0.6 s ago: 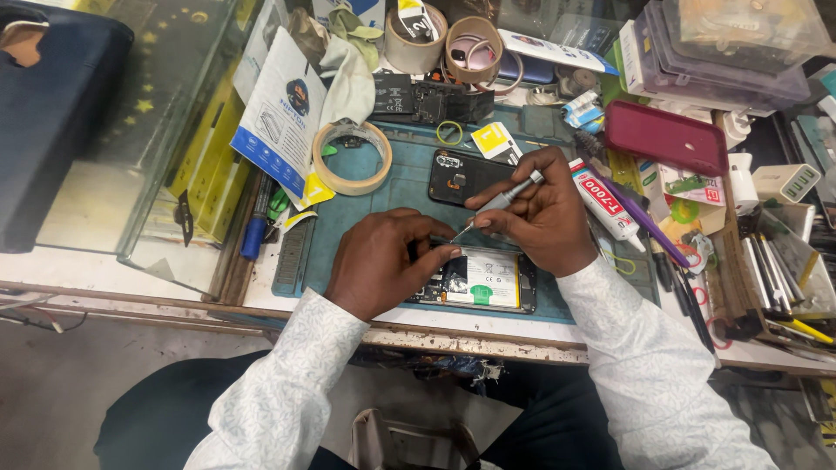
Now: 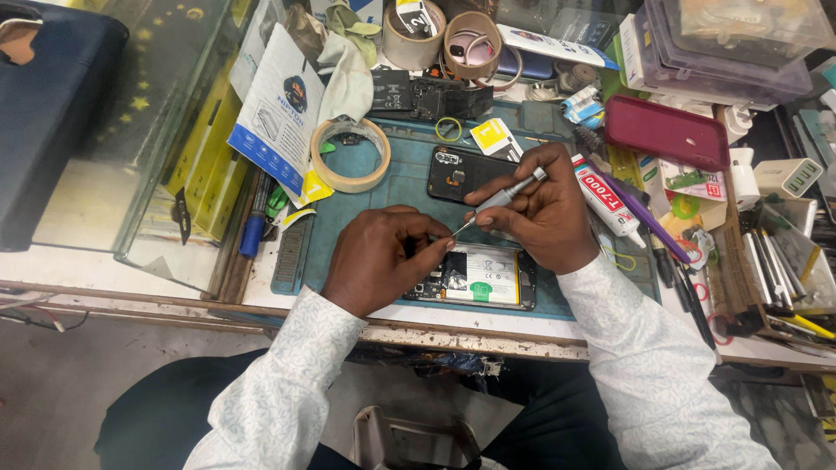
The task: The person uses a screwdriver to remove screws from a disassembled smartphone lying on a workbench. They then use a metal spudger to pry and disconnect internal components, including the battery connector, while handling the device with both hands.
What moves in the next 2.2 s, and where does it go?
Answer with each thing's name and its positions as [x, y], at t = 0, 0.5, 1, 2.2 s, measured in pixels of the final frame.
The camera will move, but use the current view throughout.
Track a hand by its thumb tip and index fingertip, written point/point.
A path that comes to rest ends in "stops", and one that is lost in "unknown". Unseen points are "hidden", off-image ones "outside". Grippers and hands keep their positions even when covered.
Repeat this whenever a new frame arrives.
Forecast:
small silver precision screwdriver: [500, 200] [499, 202] [494, 206] [453, 195]
left hand: [448, 246]/[445, 240] [444, 248]/[443, 241] [441, 250]/[441, 242] [388, 319]/[383, 313]
right hand: [489, 207]/[523, 174] [488, 211]/[522, 175] [484, 218]/[516, 182] [433, 220]/[441, 160]

